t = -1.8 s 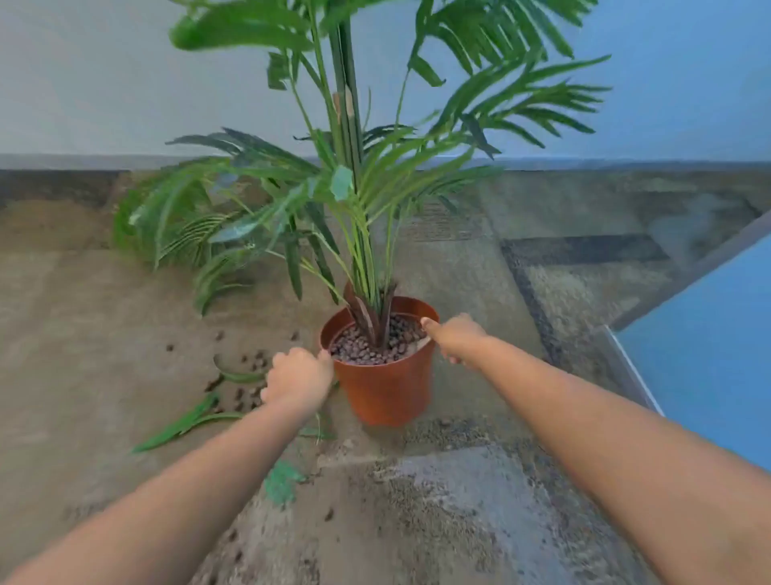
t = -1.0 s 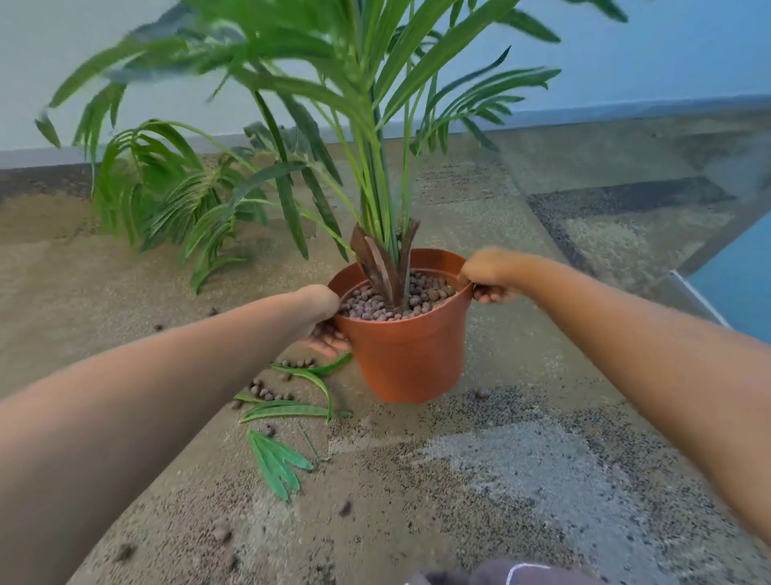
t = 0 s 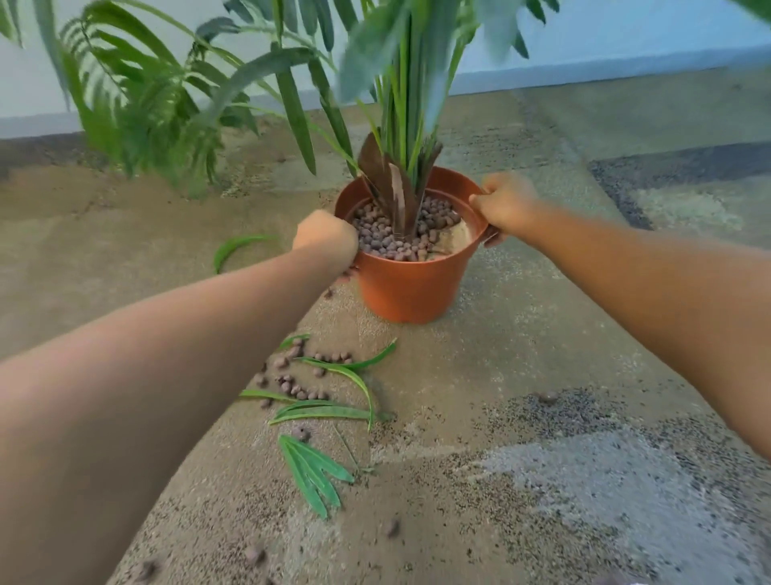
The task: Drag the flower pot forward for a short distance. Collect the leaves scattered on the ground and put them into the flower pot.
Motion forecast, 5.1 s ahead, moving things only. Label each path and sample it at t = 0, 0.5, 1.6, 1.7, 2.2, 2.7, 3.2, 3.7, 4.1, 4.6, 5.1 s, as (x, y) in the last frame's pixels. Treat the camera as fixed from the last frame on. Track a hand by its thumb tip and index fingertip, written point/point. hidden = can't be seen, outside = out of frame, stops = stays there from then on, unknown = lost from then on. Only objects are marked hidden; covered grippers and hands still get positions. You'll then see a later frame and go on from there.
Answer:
orange flower pot with palm plant: (410, 247) (414, 263) (419, 255) stops
short arched green leaf: (237, 245) (237, 245) (237, 245) (237, 245) (237, 245) (237, 245) (237, 245) (226, 234) (226, 248) (326, 371) (382, 416)
left hand: (338, 230)/(344, 243) (345, 255)/(361, 270) (257, 396)/(289, 390) (278, 431)/(307, 422) (389, 545)/(393, 540) (263, 379)/(253, 377) (230, 277)/(220, 270) (231, 278)/(228, 255) (204, 305)/(210, 269) (314, 454)/(307, 390) (320, 459)/(351, 432)
right hand: (475, 197)/(477, 208) (481, 211)/(486, 227) (525, 370)/(526, 360) (530, 392)/(535, 377) (550, 395)/(524, 377) (422, 391)/(425, 386) (346, 341)/(346, 333) (334, 334)/(331, 326) (319, 347)/(313, 352) (337, 375)/(313, 380) (366, 403)/(355, 405)

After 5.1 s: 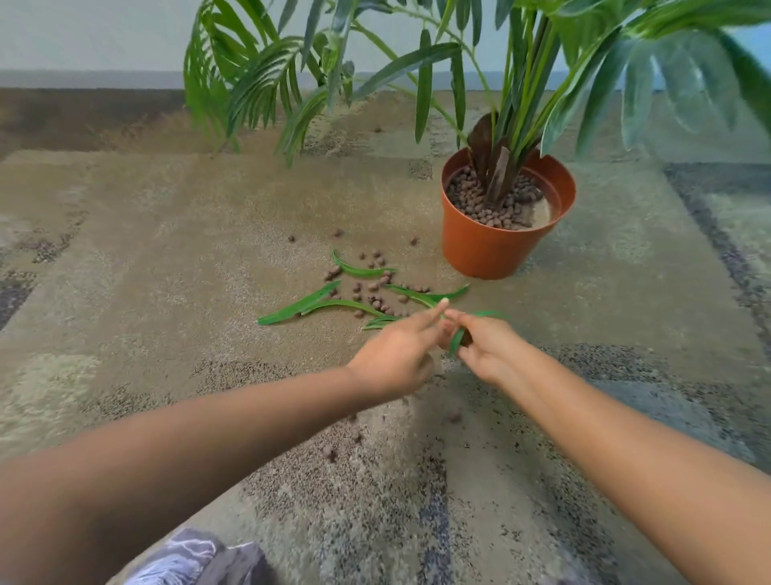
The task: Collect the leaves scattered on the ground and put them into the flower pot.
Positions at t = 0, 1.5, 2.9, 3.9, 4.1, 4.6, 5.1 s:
short arched green leaf: (464, 326) (445, 347) (499, 279) (505, 212) stops
pair of long green leaves: (302, 305) (450, 318) (477, 290) (492, 215) stops
left hand: (415, 344)/(439, 331) (410, 343)/(414, 342) (491, 255)/(489, 244) (343, 286)/(332, 292) (278, 396)/(266, 382) (336, 393)/(331, 389) (354, 445)/(343, 445)
right hand: (449, 318)/(440, 317) (441, 320)/(425, 325) (490, 241)/(456, 241) (450, 261)/(463, 252) (433, 419)/(438, 396) (421, 391)/(414, 392) (428, 380)/(414, 384)

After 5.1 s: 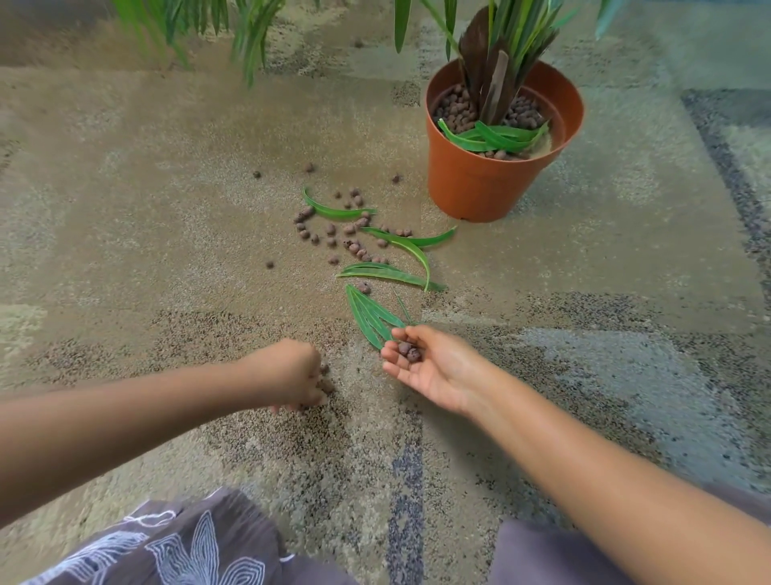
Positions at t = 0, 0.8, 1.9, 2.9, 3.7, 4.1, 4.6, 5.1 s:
fan-shaped green leaf: (372, 316) (372, 316) (372, 316) (379, 319) (450, 116) (507, 133) stops
handful of brown clay pebbles: (410, 351) (403, 347) (422, 348) (427, 329) (502, 118) hidden hidden hidden
left hand: (325, 397)/(313, 398) (394, 335)/(390, 313) (329, 375)/(327, 355) (372, 297)/(335, 291) (469, 102)/(495, 109) (439, 52)/(453, 78) (460, 127)/(456, 123) (326, 158)/(325, 160)
right hand: (405, 330)/(390, 335) (403, 325)/(381, 332) (427, 334)/(405, 336) (418, 309)/(414, 312) (499, 91)/(489, 85) (506, 83)/(490, 97) (454, 122)/(446, 136) (431, 165)/(416, 161)

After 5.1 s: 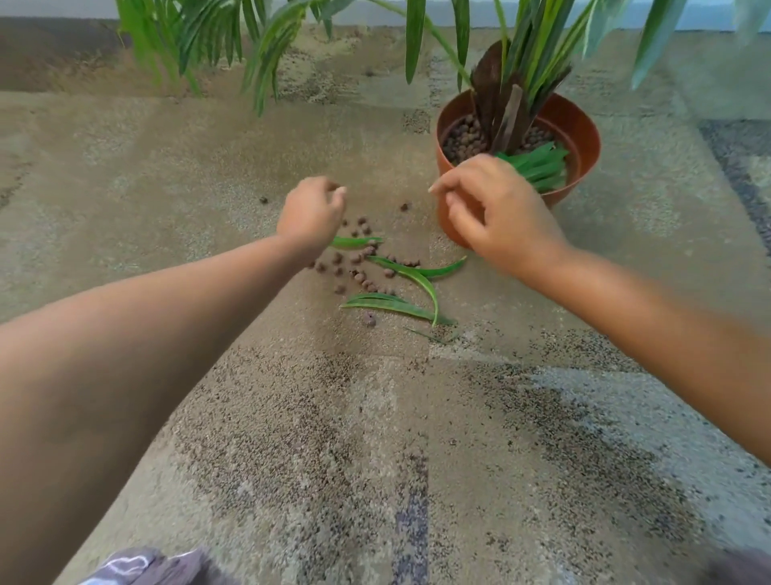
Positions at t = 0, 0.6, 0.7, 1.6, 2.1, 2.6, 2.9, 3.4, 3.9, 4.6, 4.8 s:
handful of brown clay pebbles: hidden hidden hidden hidden hidden (394, 295) (438, 349) (431, 361) (457, 372) (466, 367) (457, 376)
left hand: (333, 187)/(332, 189) (265, 195)/(267, 188) (260, 197)/(264, 186) (315, 193)/(311, 187) (319, 193)/(314, 185) (399, 303)/(399, 288) (374, 322)/(380, 310) (439, 363)/(440, 336) (416, 324)/(410, 317) (385, 285)/(377, 275) (301, 270)/(288, 256)
right hand: (442, 200)/(426, 194) (386, 212)/(386, 200) (387, 201)/(386, 186) (409, 211)/(387, 202) (379, 240)/(368, 236) (395, 271)/(377, 280) (437, 327)/(415, 332) (438, 342)/(420, 344) (460, 350)/(442, 348) (475, 345)/(454, 341) (460, 351)/(443, 350)

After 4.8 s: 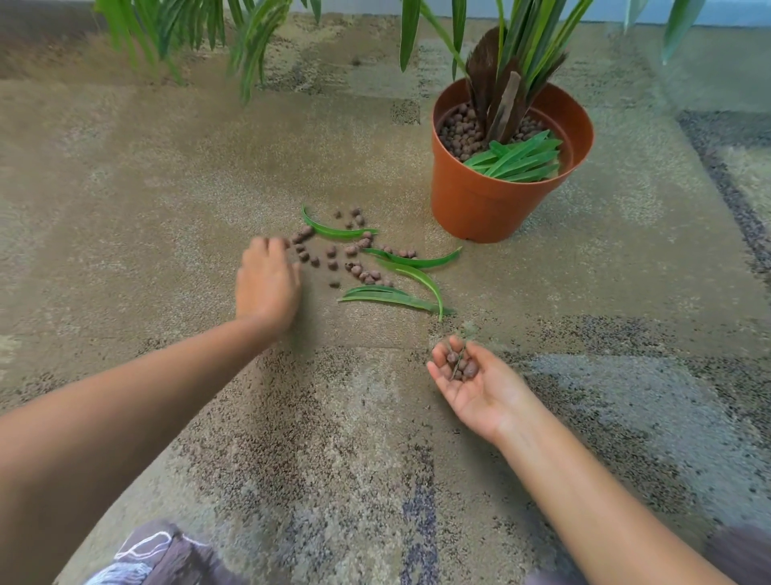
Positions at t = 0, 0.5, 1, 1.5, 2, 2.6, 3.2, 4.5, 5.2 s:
straight dark green leaf: (390, 297) (390, 297) (390, 297) (390, 297) (402, 299) (461, 307) (440, 318) (455, 325) (456, 326)
handful of brown clay pebbles: (459, 365) (436, 360) (462, 256) (512, 154) hidden hidden hidden hidden hidden
left hand: (297, 264)/(282, 249) (303, 271)/(308, 263) (449, 233)/(467, 214) (424, 167)/(424, 148) (370, 301)/(370, 277) (434, 340)/(429, 332) (297, 261)/(291, 224) (448, 315)/(447, 309) (291, 245)/(323, 204)
right hand: (461, 340)/(445, 340) (432, 333)/(419, 337) (472, 219)/(454, 221) (597, 101)/(505, 142) (561, 204)/(498, 201) (447, 302)/(435, 303) (444, 290)/(413, 297) (447, 306)/(422, 299) (444, 307)/(428, 305)

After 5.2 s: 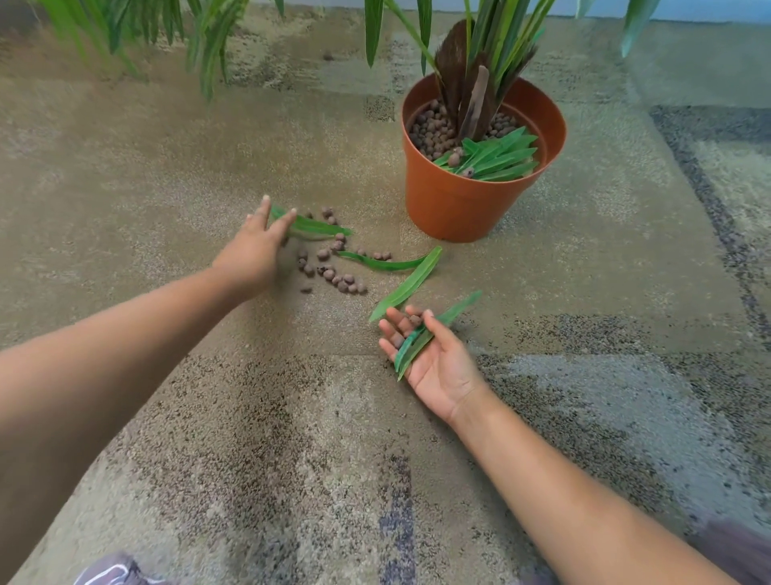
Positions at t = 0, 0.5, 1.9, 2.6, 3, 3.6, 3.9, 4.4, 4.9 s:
straight dark green leaf: (431, 330) (426, 334) (501, 144) (508, 140) stops
narrow dark green leaf: (385, 264) (385, 264) (385, 264) (385, 264) (385, 264) (385, 264) (385, 264) (402, 267) (402, 278)
crescent-shaped green leaf: (310, 226) (297, 240) (479, 111) (462, 140) stops
handful of brown clay pebbles: hidden hidden hidden (299, 269) (300, 267) (376, 287) (429, 329) stops
left hand: (259, 249)/(292, 206) (270, 249)/(271, 245) (466, 69)/(476, 82) (285, 244)/(292, 226) (299, 275)/(306, 262) (391, 304)/(394, 293) (385, 303)/(395, 279) (393, 299)/(384, 267) (388, 293)/(384, 287)
right hand: (420, 311)/(402, 309) (416, 309)/(399, 308) (523, 86)/(480, 94) (464, 185)/(454, 176) (430, 303)/(416, 302) (420, 301)/(398, 301) (424, 309)/(407, 309) (427, 311)/(406, 311) (434, 305)/(405, 310)

